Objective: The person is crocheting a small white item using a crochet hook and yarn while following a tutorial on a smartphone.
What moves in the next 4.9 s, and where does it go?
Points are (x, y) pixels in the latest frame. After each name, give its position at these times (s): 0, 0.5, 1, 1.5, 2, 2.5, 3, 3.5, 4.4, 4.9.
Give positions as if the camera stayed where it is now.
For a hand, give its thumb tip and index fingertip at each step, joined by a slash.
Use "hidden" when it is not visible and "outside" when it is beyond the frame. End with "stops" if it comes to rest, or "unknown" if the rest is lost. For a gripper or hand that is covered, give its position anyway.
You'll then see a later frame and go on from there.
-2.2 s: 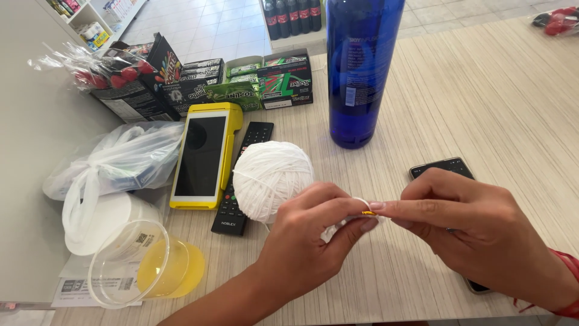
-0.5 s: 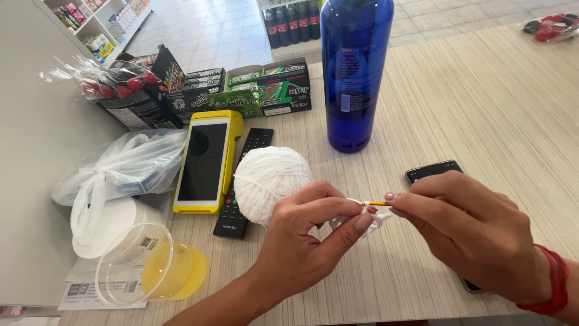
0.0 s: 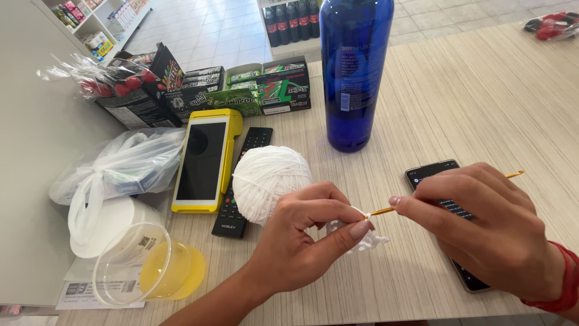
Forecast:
gold crochet hook: (387, 210) (389, 220) (390, 241) (396, 251) (378, 232) (372, 210) (371, 199) (370, 198) (382, 212) (378, 223)
small white crochet piece: (366, 241) (366, 254) (373, 275) (380, 279) (381, 248) (368, 201) (359, 194) (362, 217) (356, 242) (363, 243)
left hand: (368, 224)/(368, 229) (369, 237)/(375, 243) (374, 261)/(380, 262) (377, 266)/(384, 265) (378, 249)/(379, 242) (363, 207)/(362, 195) (354, 191)/(346, 193) (356, 209)/(364, 208) (348, 226)/(362, 229) (351, 235)/(360, 242)
right hand: (422, 202)/(400, 204) (424, 198)/(398, 211) (413, 215)/(394, 229) (403, 232)/(395, 250) (404, 230)/(371, 228) (406, 211)/(387, 207) (395, 211)/(379, 200) (391, 208)/(382, 194) (414, 198)/(395, 203) (401, 218)/(361, 217)

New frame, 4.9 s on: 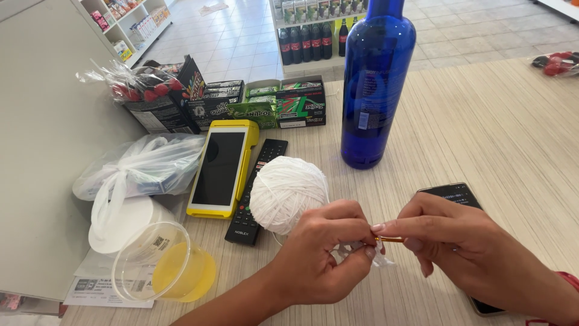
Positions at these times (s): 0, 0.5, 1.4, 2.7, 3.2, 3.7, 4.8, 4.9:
gold crochet hook: (392, 239) (382, 229) (388, 213) (395, 221) (397, 227) (399, 234) (400, 261) (400, 264)
small white crochet piece: (378, 257) (385, 242) (391, 231) (385, 257) (374, 267) (373, 271) (373, 296) (374, 299)
left hand: (367, 249)/(374, 256) (376, 237)/(372, 229) (379, 230)/(374, 207) (387, 233)/(379, 239) (382, 238)/(377, 246) (382, 245)/(377, 254) (389, 278)/(383, 282) (387, 283)/(384, 285)
right hand: (414, 235)/(376, 232) (417, 229)/(385, 228) (413, 222)/(393, 217) (421, 216)/(410, 212) (432, 221)/(413, 220) (432, 221)/(417, 226) (427, 232)/(412, 252) (425, 236)/(411, 256)

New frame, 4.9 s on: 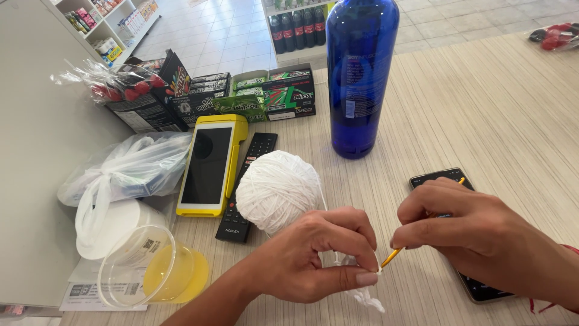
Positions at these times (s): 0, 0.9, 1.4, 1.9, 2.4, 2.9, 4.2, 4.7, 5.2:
gold crochet hook: (392, 256) (373, 228) (378, 209) (372, 217) (373, 213) (386, 208) (379, 230) (378, 224) (378, 224)
small white crochet piece: (364, 295) (380, 245) (374, 227) (376, 247) (377, 240) (372, 242) (370, 260) (390, 250) (382, 238)
left hand: (376, 279)/(374, 280) (371, 225)/(364, 220) (369, 214)/(363, 189) (375, 226)/(377, 217) (374, 225)/(369, 224) (370, 222)/(369, 226) (374, 240)/(374, 239) (364, 260)/(383, 227) (368, 239)/(369, 229)
right hand: (417, 227)/(403, 247) (405, 230)/(378, 231) (398, 216)/(378, 219) (398, 223)/(379, 221) (398, 224)/(387, 207) (409, 208)/(400, 199) (399, 232)/(368, 219) (403, 225)/(383, 221) (405, 227)/(388, 220)

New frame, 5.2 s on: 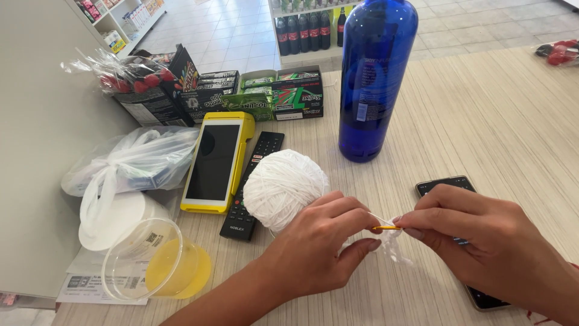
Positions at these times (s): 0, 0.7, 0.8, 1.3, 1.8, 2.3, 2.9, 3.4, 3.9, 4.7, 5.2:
gold crochet hook: (387, 227) (390, 227) (391, 221) (392, 205) (379, 230) (381, 233) (384, 222) (388, 209) (388, 218) (392, 240) (391, 238)
small white crochet piece: (391, 242) (380, 237) (385, 228) (388, 214) (381, 237) (379, 244) (375, 232) (387, 191) (381, 208) (361, 250) (383, 241)
left hand: (377, 242)/(378, 232) (380, 250)/(381, 235) (379, 236)/(374, 226) (377, 225)/(376, 215) (386, 246)/(380, 233) (369, 238)/(385, 233) (374, 233)/(378, 222) (386, 234)/(373, 224) (378, 227)/(371, 221) (376, 252)/(382, 236) (395, 254)/(381, 249)
right hand: (413, 231)/(397, 223) (416, 229)/(400, 223) (416, 225)/(402, 217) (413, 214)/(406, 201) (411, 233)/(388, 220) (431, 219)/(394, 223) (418, 225)/(396, 219) (417, 220)/(403, 208) (421, 222)/(404, 213) (412, 240)/(399, 231) (420, 233)/(396, 231)

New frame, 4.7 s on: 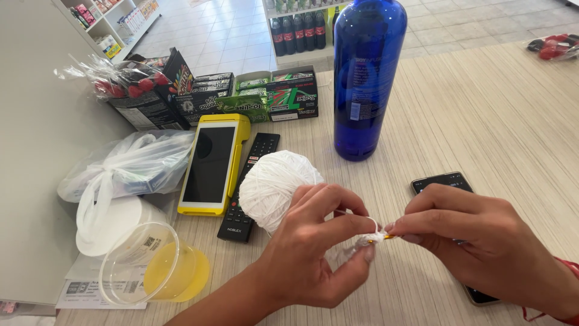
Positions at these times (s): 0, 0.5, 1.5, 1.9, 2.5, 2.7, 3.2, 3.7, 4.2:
gold crochet hook: (385, 237) (384, 236) (375, 230) (374, 221) (376, 205) (376, 205) (380, 215) (395, 212) (398, 218)
small white crochet piece: (355, 248) (376, 239) (375, 234) (367, 224) (372, 210) (369, 217) (370, 236) (367, 236) (363, 244)
left hand: (369, 250)/(375, 234) (388, 251)/(374, 247) (382, 240)/(378, 233) (370, 215)/(356, 225) (362, 206)/(363, 199) (366, 212)/(365, 205) (371, 222)/(368, 222) (370, 222)/(370, 228) (363, 219)/(369, 230)
right hand: (406, 237)/(392, 229) (413, 230)/(389, 228) (407, 232)/(384, 226) (402, 230)/(384, 220) (394, 217)/(375, 211) (397, 217)/(380, 211) (403, 217)/(395, 209) (421, 205)/(408, 205) (421, 213)/(414, 213)

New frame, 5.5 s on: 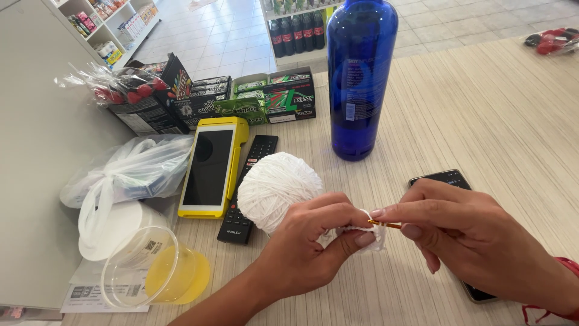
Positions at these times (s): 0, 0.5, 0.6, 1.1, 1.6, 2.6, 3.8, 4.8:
gold crochet hook: (385, 225) (372, 221) (371, 212) (378, 216) (369, 224) (362, 231) (391, 222) (395, 227)
small white crochet piece: (371, 239) (377, 231) (376, 224) (382, 232) (370, 243) (371, 260) (367, 261) (365, 267)
left hand: (372, 234)/(370, 234) (375, 223)/(366, 207) (371, 217)/(365, 193) (383, 235)/(372, 218) (375, 230)/(373, 222) (381, 242)/(379, 238) (377, 240)/(366, 244) (376, 250)/(362, 251)
right hand: (410, 226)/(377, 214) (403, 222)/(375, 217) (399, 222)/(376, 215) (402, 225)/(380, 216) (392, 231)/(389, 223) (393, 240)/(385, 228) (425, 213)/(405, 212) (425, 221)/(413, 215)

